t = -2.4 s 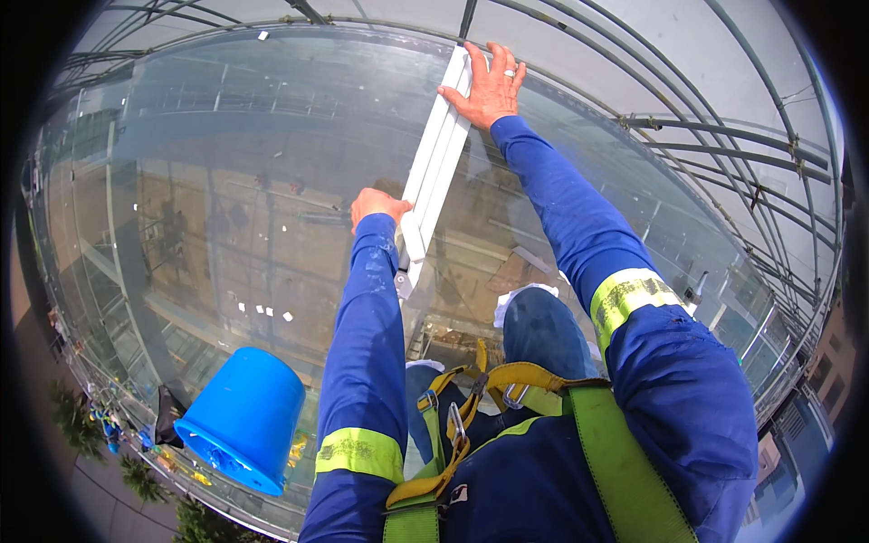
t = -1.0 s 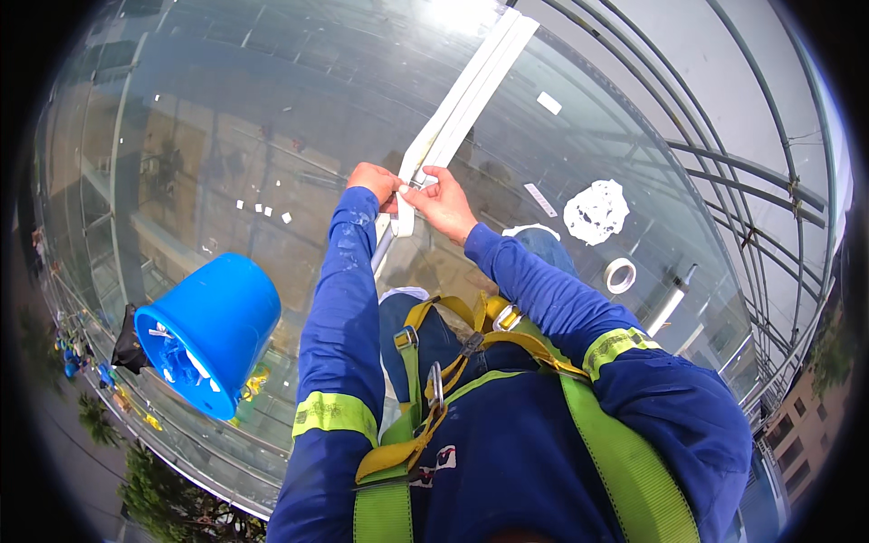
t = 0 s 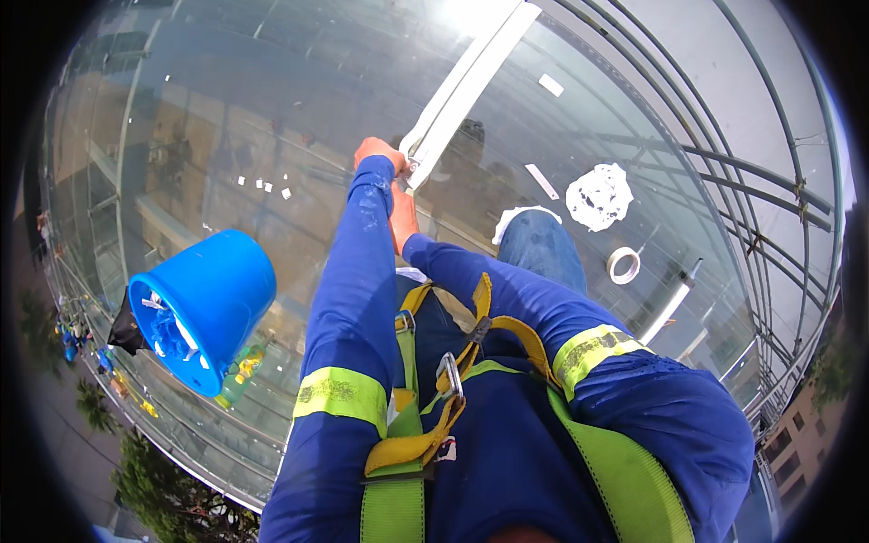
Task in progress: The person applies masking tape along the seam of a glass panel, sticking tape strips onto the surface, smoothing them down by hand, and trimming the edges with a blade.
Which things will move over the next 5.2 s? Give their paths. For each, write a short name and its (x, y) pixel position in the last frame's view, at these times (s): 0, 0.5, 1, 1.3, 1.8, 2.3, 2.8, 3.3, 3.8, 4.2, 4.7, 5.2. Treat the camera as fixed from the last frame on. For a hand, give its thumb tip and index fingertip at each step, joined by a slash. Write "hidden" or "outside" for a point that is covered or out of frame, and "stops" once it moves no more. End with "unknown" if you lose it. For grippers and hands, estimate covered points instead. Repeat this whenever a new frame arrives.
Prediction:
masking tape roll: (423, 238) (434, 260) stops
left hand: (398, 160)/(386, 160) (398, 165)/(388, 169) (404, 156)/(397, 162) (403, 158)/(397, 165) (406, 162)/(400, 168) (408, 161)/(402, 167) (412, 159)/(403, 167) (407, 160)/(398, 165) (406, 160)/(400, 164) (408, 159)/(404, 160) (405, 155)/(396, 160) (408, 153)/(395, 156)
right hand: (379, 195)/(385, 187) (412, 229)/(422, 206) (416, 124)/(418, 131) (418, 130)/(423, 139) (419, 134)/(432, 145) (422, 136)/(435, 145) (423, 135)/(437, 145) (415, 151)/(430, 149) (433, 145)/(445, 143) (470, 143)/(477, 132) (467, 143)/(474, 131) unknown

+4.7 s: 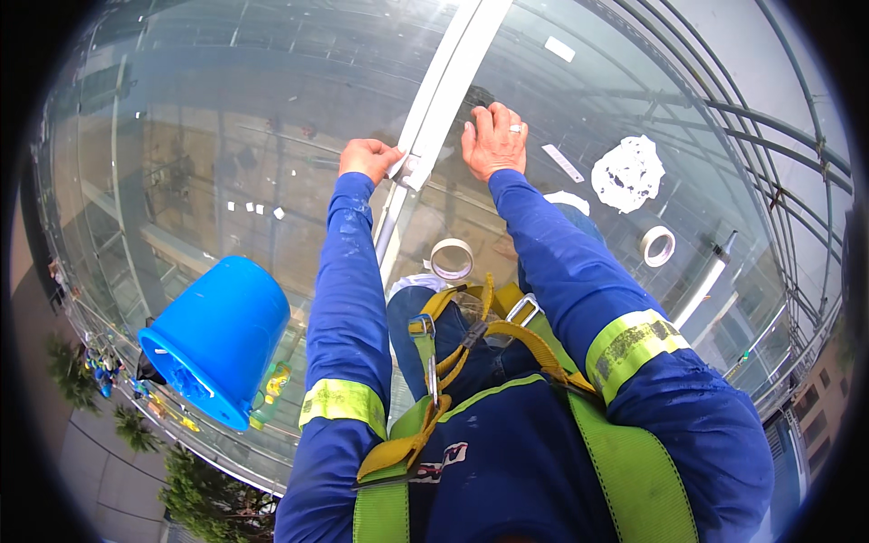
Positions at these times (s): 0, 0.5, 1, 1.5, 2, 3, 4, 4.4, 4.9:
left hand: (401, 151)/(393, 157) (404, 148)/(391, 154) (404, 147)/(388, 153) (419, 112)/(391, 95) (456, 64)/(424, 51) (398, 148)/(385, 139) (399, 151)/(400, 140) (403, 164)/(406, 156) (398, 196)/(381, 186)

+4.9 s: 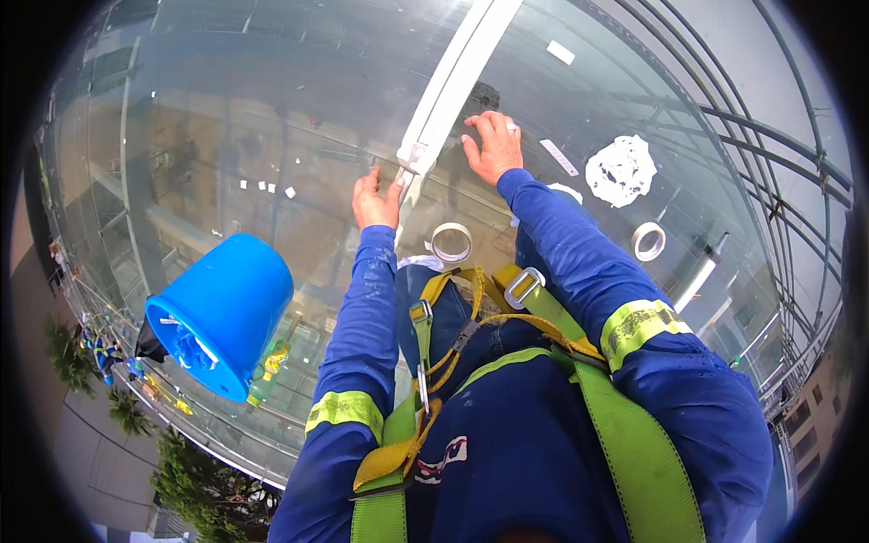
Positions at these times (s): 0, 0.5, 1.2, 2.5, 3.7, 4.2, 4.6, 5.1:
masking tape roll: (451, 242) (435, 244) (502, 405) (486, 227) stops
left hand: (401, 183)/(385, 173) (429, 271)/(393, 223) (470, 403)/(468, 387) (405, 161)/(402, 160) (408, 148)/(396, 147) (411, 147)/(390, 151) (412, 144)/(386, 145) (464, 33)/outside
right hand: (462, 147)/(464, 132) (463, 272)/(463, 261) (519, 418)/(509, 422) (434, 170)/(440, 168) (433, 161)/(434, 158) (429, 165)/(428, 159) (432, 170)/(426, 155) (592, 46)/(592, 39)

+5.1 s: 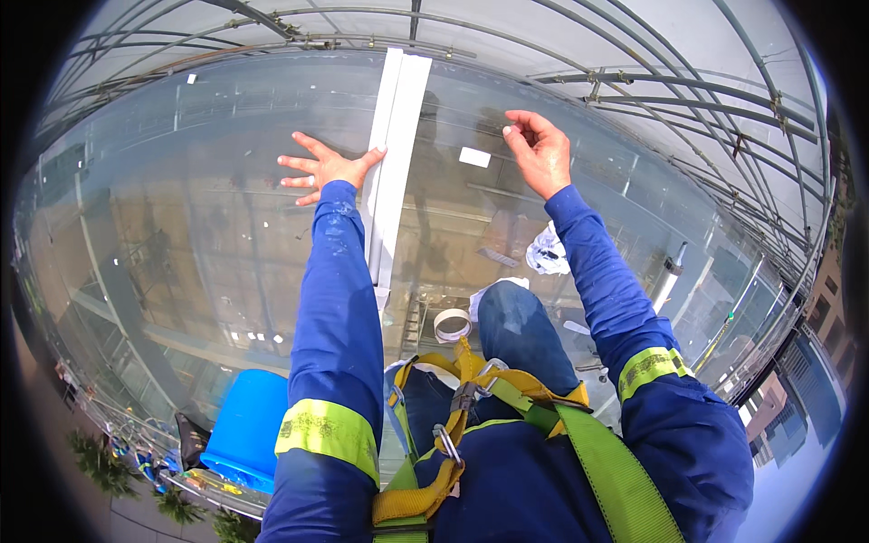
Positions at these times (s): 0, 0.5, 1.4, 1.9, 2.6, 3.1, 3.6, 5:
flat metal blade: (500, 257) (505, 260) (498, 259) (499, 255) (422, 56) (509, 110) (495, 247) (443, 73)
right hand: (513, 135)/(512, 121) (520, 278)/(522, 264) (508, 269)/(510, 263) (507, 262)/(510, 251) (428, 53)/(433, 67) (509, 109)/(513, 102) (497, 258)/(503, 248) (443, 69)/(447, 72)

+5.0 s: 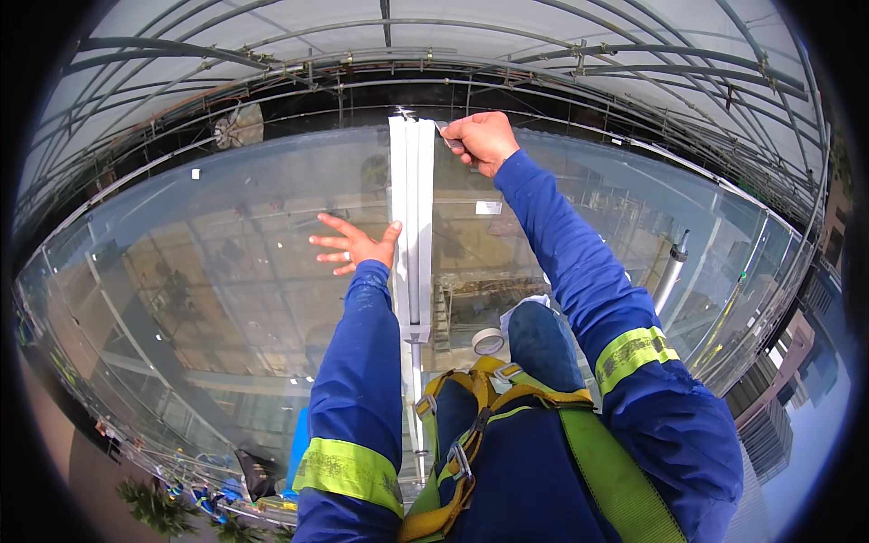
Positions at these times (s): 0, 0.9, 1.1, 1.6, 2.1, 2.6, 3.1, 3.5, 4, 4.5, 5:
flat metal blade: (445, 137) (431, 97) (424, 103) (410, 84) (397, 70) (387, 118) hidden hidden hidden hidden hidden
right hand: (443, 130)/(447, 132) (441, 111)/(436, 110) (431, 119)/(434, 117) (411, 102)/(414, 100) (410, 91)/(402, 84) (416, 124)/(400, 120) (421, 124)/(406, 122) (431, 124)/(416, 123) (429, 127)/(417, 124) (418, 115)/(418, 115) (432, 118)/(420, 117)

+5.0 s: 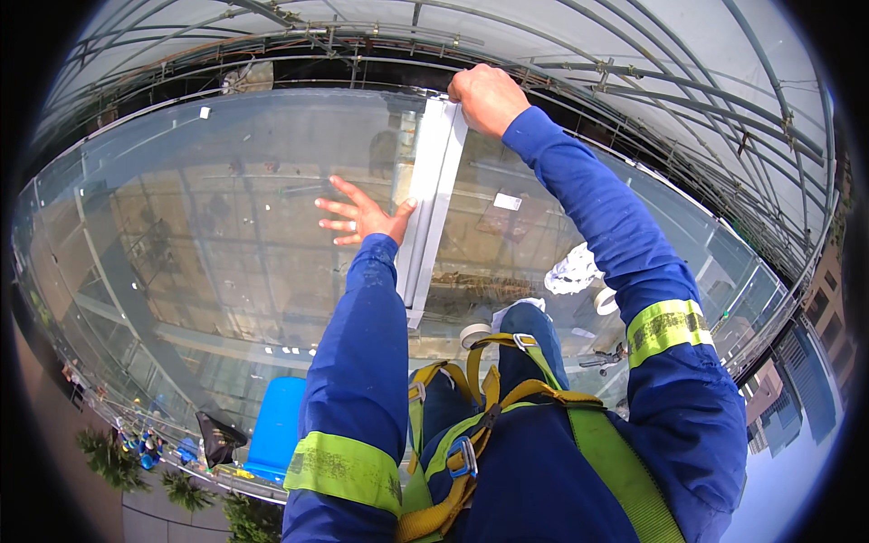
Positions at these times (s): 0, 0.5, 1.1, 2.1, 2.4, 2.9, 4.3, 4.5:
flat metal blade: hidden hidden hidden hidden (478, 114) (483, 74) (461, 68) (466, 86)
right hand: (470, 100)/(457, 97) (452, 89)/(447, 88) (463, 91)/(452, 87) (472, 99)/(469, 96) (484, 103)/(480, 102) (496, 93)/(487, 90) (471, 81)/(466, 71) (477, 97)/(469, 83)

